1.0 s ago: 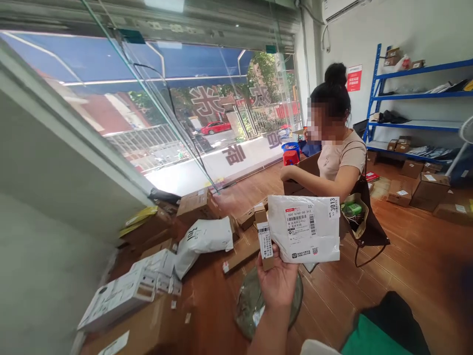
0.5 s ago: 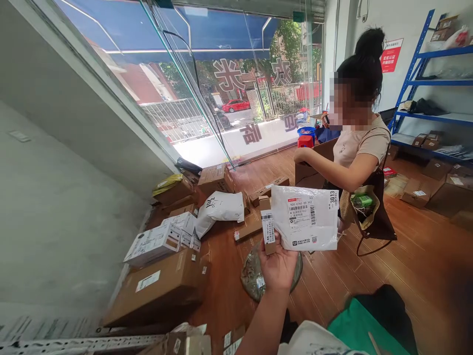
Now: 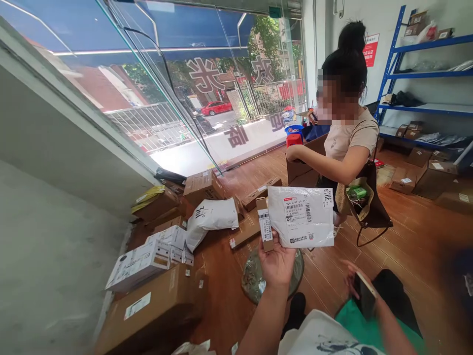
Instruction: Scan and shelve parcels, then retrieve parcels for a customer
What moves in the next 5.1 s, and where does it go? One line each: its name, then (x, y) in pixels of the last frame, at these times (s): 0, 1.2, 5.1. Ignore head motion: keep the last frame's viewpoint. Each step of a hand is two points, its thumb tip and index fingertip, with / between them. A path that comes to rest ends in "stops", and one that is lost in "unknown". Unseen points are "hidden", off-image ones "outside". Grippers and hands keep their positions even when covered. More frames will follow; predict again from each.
white plastic mailer: (302, 217) (269, 202) (293, 218)
small brown cardboard box: (265, 225) (233, 201) (286, 152)
smartphone: (364, 295) (292, 246) (310, 261)
left hand: (264, 239)/(266, 232) (239, 216)/(237, 209) (281, 222)/(283, 225)
right hand: (348, 261)/(336, 263) (280, 217)/(283, 226) (303, 230)/(305, 239)

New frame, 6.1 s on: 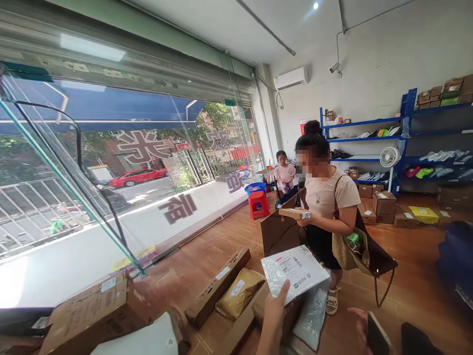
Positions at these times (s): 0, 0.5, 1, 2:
smartphone: (370, 334) (379, 338) stops
left hand: (291, 279)/(287, 281) (287, 275)/(286, 276) stops

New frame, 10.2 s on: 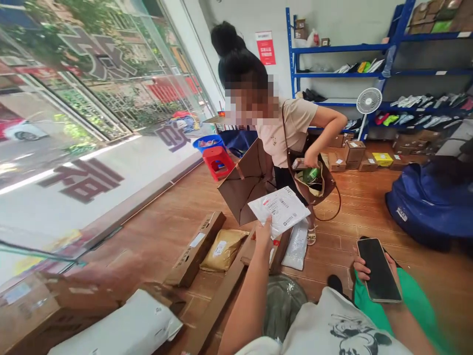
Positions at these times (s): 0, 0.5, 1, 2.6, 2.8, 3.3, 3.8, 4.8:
white plastic mailer: (279, 210) (301, 195) (322, 179) (338, 164) (338, 164) hidden hidden hidden
smartphone: (378, 269) (374, 282) (377, 273) (367, 263) (367, 264) (367, 266) (355, 253) (352, 247)
left hand: (271, 212)/(270, 209) (292, 195)/(289, 190) (310, 191)/(310, 187) (358, 256)/(360, 244) (358, 257)/(360, 245) (360, 262)/(358, 246) (347, 276)/(340, 232) (350, 255)/(340, 227)
right hand: (379, 249)/(362, 247) (376, 267)/(359, 262) (374, 265)/(372, 259) (377, 243)/(372, 241) (375, 242)/(372, 242) (379, 240)/(369, 244) (373, 256)/(356, 246) (355, 259)/(351, 247)

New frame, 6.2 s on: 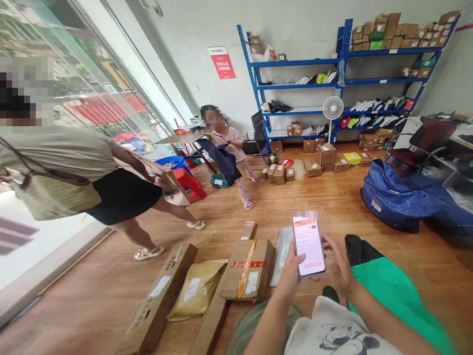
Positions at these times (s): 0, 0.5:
left hand: (308, 254)/(299, 232) (298, 268)/(295, 236)
right hand: (331, 261)/(323, 238) (294, 253)/(287, 227)

